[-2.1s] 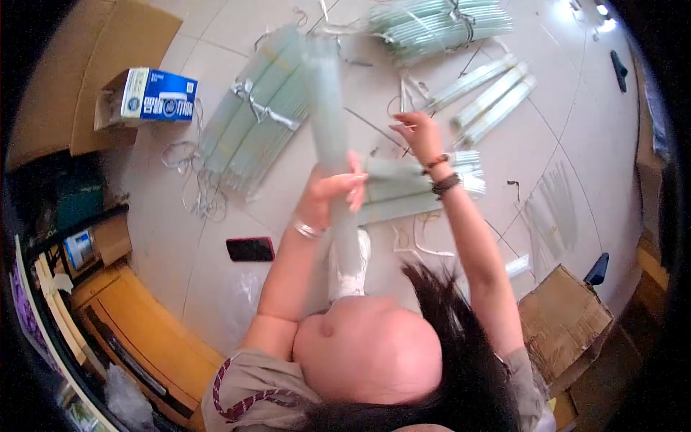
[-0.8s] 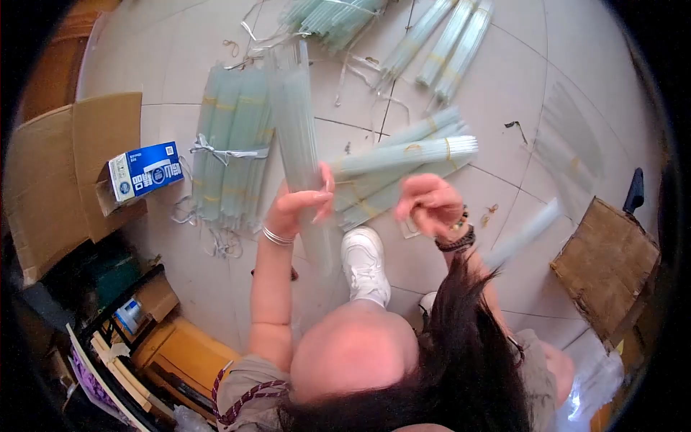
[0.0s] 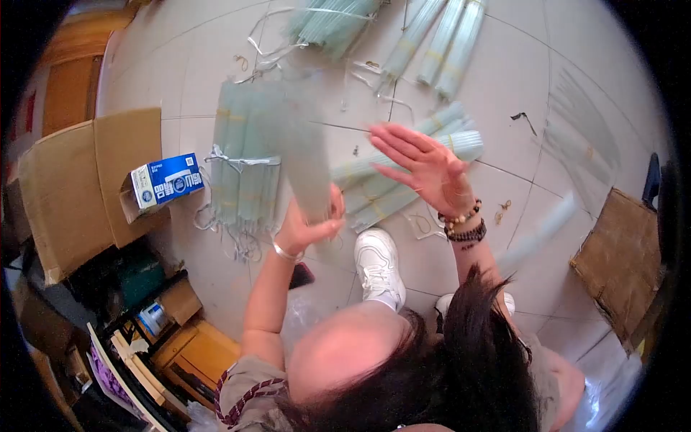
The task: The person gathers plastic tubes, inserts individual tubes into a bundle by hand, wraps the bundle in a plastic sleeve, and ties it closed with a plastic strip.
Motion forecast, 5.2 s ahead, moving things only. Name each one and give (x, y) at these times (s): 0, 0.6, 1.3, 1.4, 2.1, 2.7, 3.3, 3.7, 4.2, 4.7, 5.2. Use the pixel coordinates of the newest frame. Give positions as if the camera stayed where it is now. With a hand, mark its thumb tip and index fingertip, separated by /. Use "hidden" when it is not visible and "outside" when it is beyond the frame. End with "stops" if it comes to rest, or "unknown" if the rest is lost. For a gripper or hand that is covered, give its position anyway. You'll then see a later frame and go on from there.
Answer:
slim bunch of translucent plastic tubes: (308, 167) (350, 230) (419, 170) (418, 170) (412, 183) hidden hidden hidden hidden hidden hidden
large bundle of pale green plastic tubes: (394, 173) (394, 173) (394, 173) (394, 173) (394, 173) (413, 167) (405, 161) (392, 172) (385, 177) (358, 182) (356, 168)
white plastic tying strip: (423, 230) (423, 230) (460, 226) (459, 228) (423, 215) (407, 167) (395, 160) (377, 190) (377, 187) (324, 188) (343, 161)
left hand: (339, 225)/(334, 208) (347, 240)/(348, 214) (417, 186)/(421, 154) (415, 185)/(421, 152) (388, 120)/(377, 112) (399, 187)/(418, 174) (392, 169)/(393, 170) (367, 193)/(372, 189) (360, 183)/(374, 193) (293, 170)/(307, 170) (338, 170)/(347, 177)
right hand: (460, 157)/(397, 122) (375, 230)/(364, 197) (419, 224)/(434, 208) (419, 223)/(432, 208) (424, 222)/(426, 231) (418, 184)/(419, 194) (442, 176)/(421, 125) (435, 169)/(414, 145) (424, 173)/(396, 155) (363, 171)/(334, 159) (339, 166)/(325, 157)

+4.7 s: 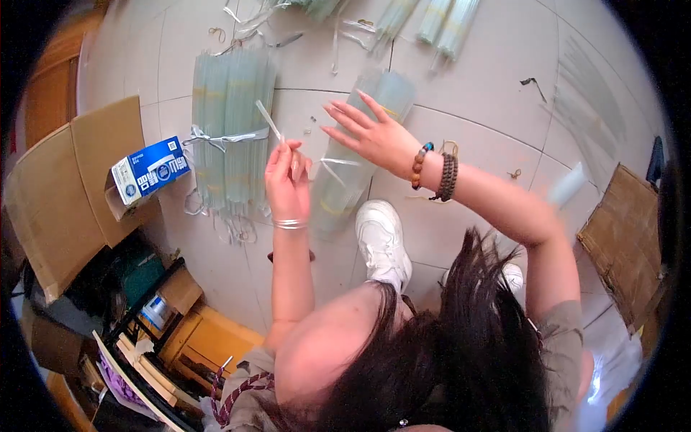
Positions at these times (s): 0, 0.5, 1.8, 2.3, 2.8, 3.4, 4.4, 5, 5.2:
large bundle of pale green plastic tubes: (356, 151) (355, 136) (347, 138) stops
white plastic tying strip: (318, 161) (342, 128) (311, 144) (312, 137) (303, 153) (312, 143) (306, 156) stops
left hand: (281, 144)/(297, 142) (333, 140)/(345, 147) (313, 148)/(316, 145) (312, 148)/(313, 142) (320, 149)/(320, 140) (313, 146)/(312, 143) (311, 165)/(309, 158) (311, 158)/(309, 160) (309, 158)/(308, 158)
right hand: (361, 140)/(328, 127) (333, 135)/(317, 126) (324, 142)/(324, 129) (317, 144)/(321, 134) (308, 136)/(314, 127) (330, 131)/(329, 126) (317, 138)/(314, 136) stops

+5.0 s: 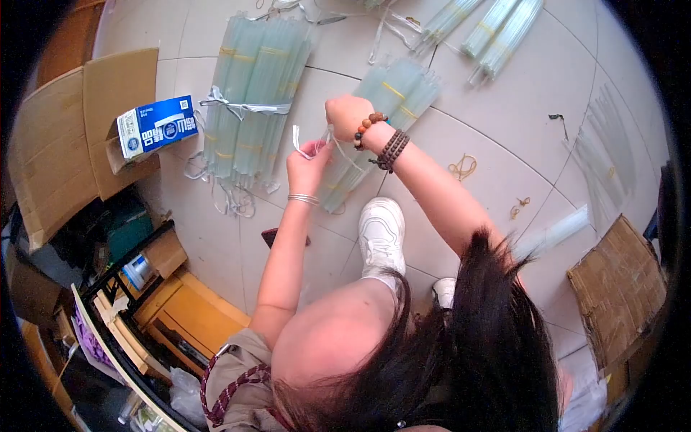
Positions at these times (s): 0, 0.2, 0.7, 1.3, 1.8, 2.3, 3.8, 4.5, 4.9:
large bundle of pale green plastic tubes: (373, 130) (372, 131) (374, 131) (371, 130) (371, 130) (375, 127) (393, 121) (414, 125) (412, 131)
white plastic tying strip: (326, 140) (327, 139) (328, 136) (318, 145) (325, 141) (332, 159) (395, 133) (394, 127) (398, 113)
left hand: (330, 144)/(327, 145) (328, 143)/(326, 142) (320, 144)/(324, 145) (314, 144)/(320, 143) (312, 143)/(317, 143) (309, 155)/(319, 172) (388, 170)/(347, 137) (393, 162)/(384, 136) (393, 146)/(396, 140)
right hand: (338, 125)/(336, 121) (338, 128)/(337, 124) (339, 127)/(334, 117) (331, 146)/(333, 136) (339, 157)/(345, 144) (351, 167)/(356, 156) (396, 146)/(383, 148) (393, 150)/(386, 159) (422, 112)/(410, 99)

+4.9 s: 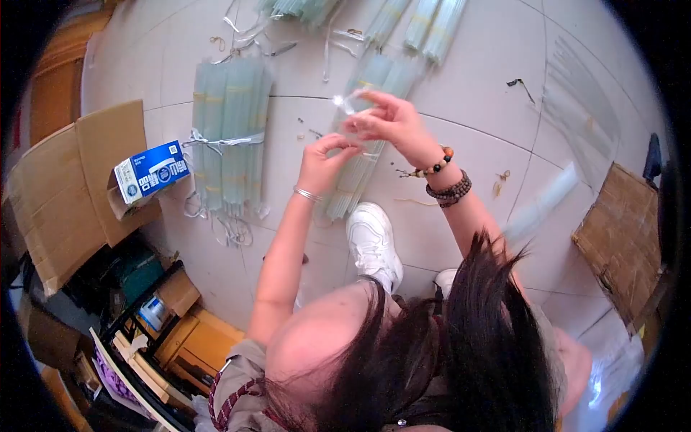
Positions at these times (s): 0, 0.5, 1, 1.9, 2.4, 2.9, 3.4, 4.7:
white plastic tying strip: (348, 119) (357, 136) (361, 140) (369, 147) (365, 151) (371, 155) (361, 139) (362, 143)
left hand: (354, 150)/(356, 144) (351, 144)/(353, 141) (382, 160)/(392, 148) (358, 151)/(356, 136) (350, 149)/(355, 142) (343, 148)/(336, 142) (351, 150)/(347, 144) (356, 152)/(357, 134)
right hand: (363, 112)/(354, 104) (360, 154)/(362, 141) (359, 157)/(349, 151) (374, 147)/(382, 129) (362, 146)/(371, 137) (390, 156)/(400, 160) (366, 161)/(361, 152) (367, 145)/(372, 143)

